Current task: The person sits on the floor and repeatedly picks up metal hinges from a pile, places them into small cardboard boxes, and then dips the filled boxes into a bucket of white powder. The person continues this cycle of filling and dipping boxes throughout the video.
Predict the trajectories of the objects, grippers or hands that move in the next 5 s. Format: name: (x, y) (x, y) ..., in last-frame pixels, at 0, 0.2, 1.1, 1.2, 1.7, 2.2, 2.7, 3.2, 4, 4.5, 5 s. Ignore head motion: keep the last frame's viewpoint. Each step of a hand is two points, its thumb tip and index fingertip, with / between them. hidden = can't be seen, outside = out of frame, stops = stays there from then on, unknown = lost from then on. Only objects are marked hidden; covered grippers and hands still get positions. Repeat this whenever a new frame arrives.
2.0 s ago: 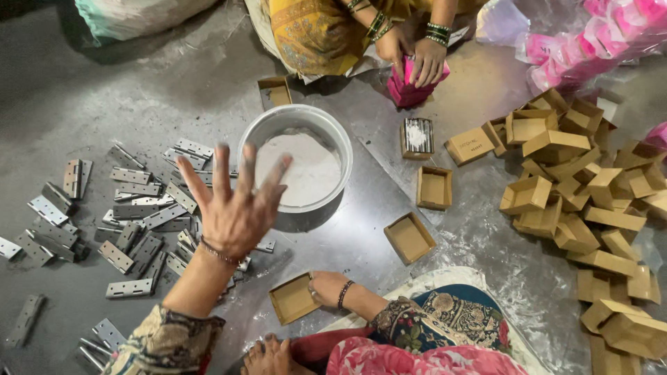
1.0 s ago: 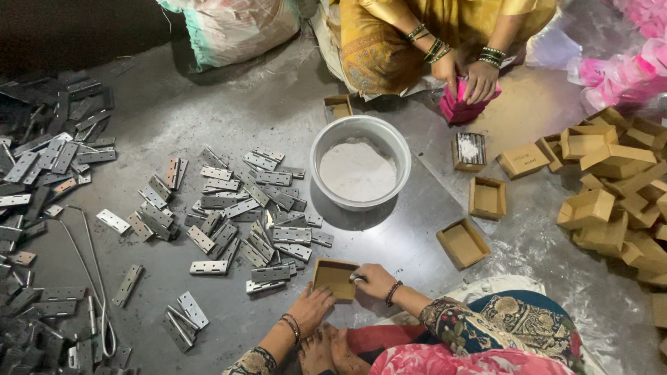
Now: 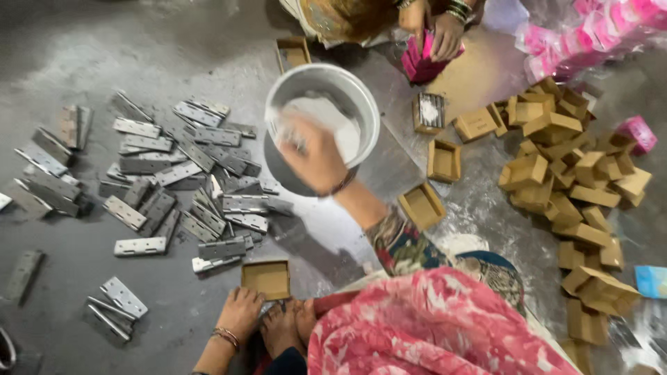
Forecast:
small open cardboard box: (266, 279) (263, 285) (264, 288) (268, 287) (276, 285) (275, 283) (273, 298) (273, 298) (276, 280) (281, 280) (280, 284)
steel hinge: hidden hidden (285, 241) (285, 241) (285, 241) (299, 230) (314, 226) (320, 224) (323, 238) (308, 253) (301, 278)
left hand: (256, 315)/(260, 301) (253, 316)/(258, 304) (255, 306)/(262, 297) (259, 303)/(265, 295) (269, 307)/(276, 296) (269, 306)/(277, 293) (289, 239)/(293, 204) (316, 250)/(297, 295) (275, 308)/(281, 290) (281, 304)/(283, 299) (278, 311)/(281, 298)
right hand: (288, 147)/(286, 133) (252, 245)/(235, 231) (305, 236)/(287, 222) (314, 238)/(300, 220) (305, 254)/(298, 232) (311, 245)/(316, 224) (319, 243)/(328, 225) (325, 239)/(333, 223) (322, 240)/(329, 231) (314, 256)/(315, 249) (300, 302)/(297, 296)

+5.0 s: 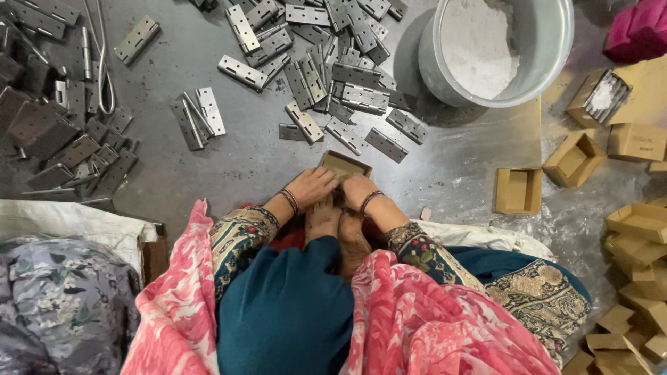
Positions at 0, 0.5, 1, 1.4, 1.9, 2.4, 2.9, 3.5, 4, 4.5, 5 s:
small open cardboard box: (345, 169) (340, 170) (346, 165) (351, 161) (341, 167) (335, 160) (339, 158) (345, 164) (340, 167) (336, 157) (342, 159)
steel hinge: (363, 174) (342, 190) hidden hidden hidden hidden hidden hidden hidden hidden hidden
steel hinge: (345, 136) (345, 136) (345, 136) (345, 136) (343, 117) (377, 117) (332, 160) hidden hidden hidden hidden
steel hinge: (406, 126) (406, 126) (406, 126) (406, 126) (406, 126) (406, 126) (406, 126) (406, 126) (406, 126) (413, 108) (409, 130)
left hand: (324, 192)/(332, 182) (323, 191)/(328, 180) (331, 188)/(337, 178) (322, 183)/(336, 171) (323, 183)/(332, 170) (314, 179)/(325, 165) (322, 181)/(327, 165) (323, 178)/(337, 162) (320, 182)/(333, 168) (310, 183)/(325, 160) (320, 176)/(333, 162)
right hand: (345, 195)/(344, 188) (382, 157)/(393, 140) (356, 173)/(358, 171) (346, 181)/(347, 182) (345, 132)/(354, 113) (379, 132)/(383, 126) (342, 168)/(342, 167) (398, 126)/(401, 104) (423, 110)/(426, 93) (389, 120)/(393, 92) (414, 135)/(413, 125)

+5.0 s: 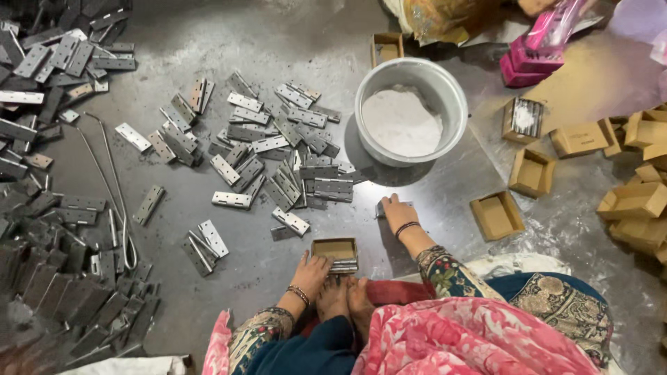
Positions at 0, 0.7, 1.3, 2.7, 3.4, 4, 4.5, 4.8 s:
steel hinge: (386, 209) (400, 227) (368, 225) hidden hidden hidden hidden hidden
steel hinge: (333, 189) (333, 189) (333, 189) (333, 189) (349, 210) (368, 217) stops
steel hinge: hidden hidden hidden hidden hidden (382, 189) (377, 190) (348, 235)
left hand: (324, 275)/(332, 259) (323, 269)/(333, 251) (324, 269)/(335, 252) (335, 284)/(339, 268) (335, 279)/(338, 261) (336, 274)/(344, 250) (336, 278)/(340, 261) (335, 282)/(337, 265)
right hand: (391, 213)/(387, 205) (400, 227)/(403, 231) (369, 219)/(368, 224) (350, 270)/(350, 269) (355, 226)/(359, 202) (379, 198)/(387, 188) (383, 191)/(378, 184) (356, 243)/(355, 231)

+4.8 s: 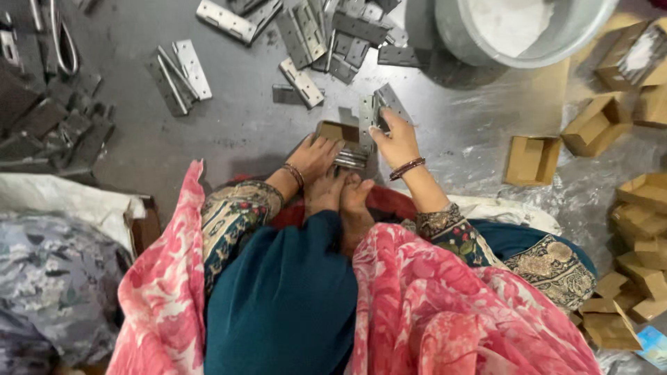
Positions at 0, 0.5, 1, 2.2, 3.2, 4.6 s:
steel hinge: (394, 104) (394, 104) (405, 128) hidden hidden hidden
steel hinge: (369, 120) (362, 144) hidden hidden hidden hidden
steel hinge: (398, 56) (398, 56) (398, 56) (398, 56) (396, 125) (403, 117)
left hand: (329, 165)/(338, 147) (332, 171)/(343, 150) (331, 168)/(342, 146) (321, 146)/(333, 121) (326, 160)/(344, 134) (334, 150)/(351, 125)
right hand: (374, 133)/(378, 118) (367, 149)/(361, 144) (399, 132)/(408, 127) (405, 93)/(411, 76) (405, 141)/(410, 126) (409, 128)/(401, 119)

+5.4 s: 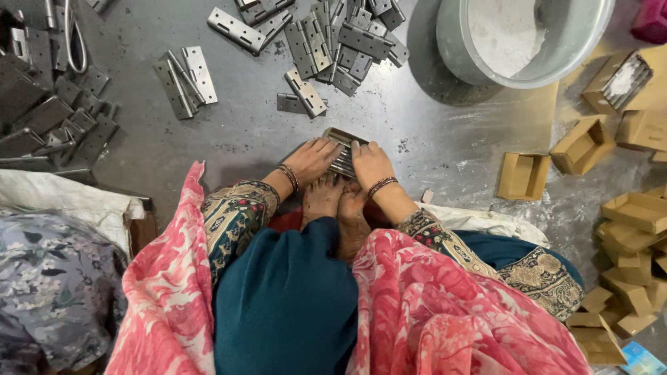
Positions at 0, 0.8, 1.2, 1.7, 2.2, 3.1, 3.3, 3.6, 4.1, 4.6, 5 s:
small open cardboard box: (344, 153) (353, 156) (343, 149) (347, 150) (358, 148) (348, 151) stops
steel hinge: (365, 42) (365, 42) (376, 20) (411, 121) (411, 133) (346, 139) (346, 139) hidden hidden hidden hidden
steel hinge: hidden hidden hidden hidden hidden (412, 135) (412, 135) (402, 127) (386, 134) (348, 134) (402, 143)
left hand: (327, 161)/(341, 143) (343, 166)/(346, 149) (339, 170)/(363, 144) (331, 175)/(367, 144) (349, 158)/(366, 136) (336, 170)/(346, 153) (336, 170)/(348, 150) stops
right hand: (359, 158)/(357, 140) (370, 128)/(365, 117) (362, 61)/(349, 26) (400, 142)/(403, 115) (416, 140)/(414, 144) (359, 151)/(355, 137) (362, 156)/(357, 139) (397, 146)/(399, 126) (393, 148)/(395, 141) (366, 147)/(364, 138) (410, 148)/(407, 140)

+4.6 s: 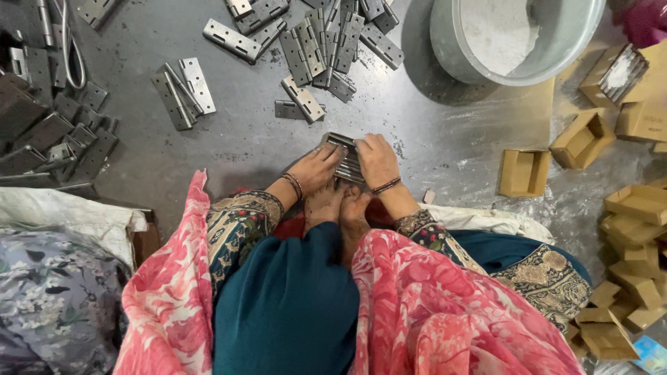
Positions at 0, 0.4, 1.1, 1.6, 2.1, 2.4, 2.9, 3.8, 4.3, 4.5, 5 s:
steel hinge: (343, 142) (397, 148) (357, 157) hidden hidden hidden hidden hidden hidden hidden hidden
steel hinge: (341, 85) (341, 85) (341, 85) (341, 85) (341, 85) (341, 85) (337, 90) (392, 135) stops
left hand: (331, 173)/(344, 151) (334, 173)/(346, 152) (334, 171)/(346, 151) (327, 147)/(324, 134) (321, 161)/(336, 139) (322, 164)/(336, 141) (325, 162)/(332, 144) (327, 142)/(328, 134) (326, 147)/(328, 136) (328, 144)/(329, 134) (324, 154)/(329, 136)
right hand: (361, 153)/(359, 145) (405, 153)/(402, 144) (372, 169)/(371, 157) (334, 169)/(334, 130) (373, 134)/(376, 116) (373, 139)/(372, 121) (348, 112)/(343, 97) (403, 159)/(406, 139) stops

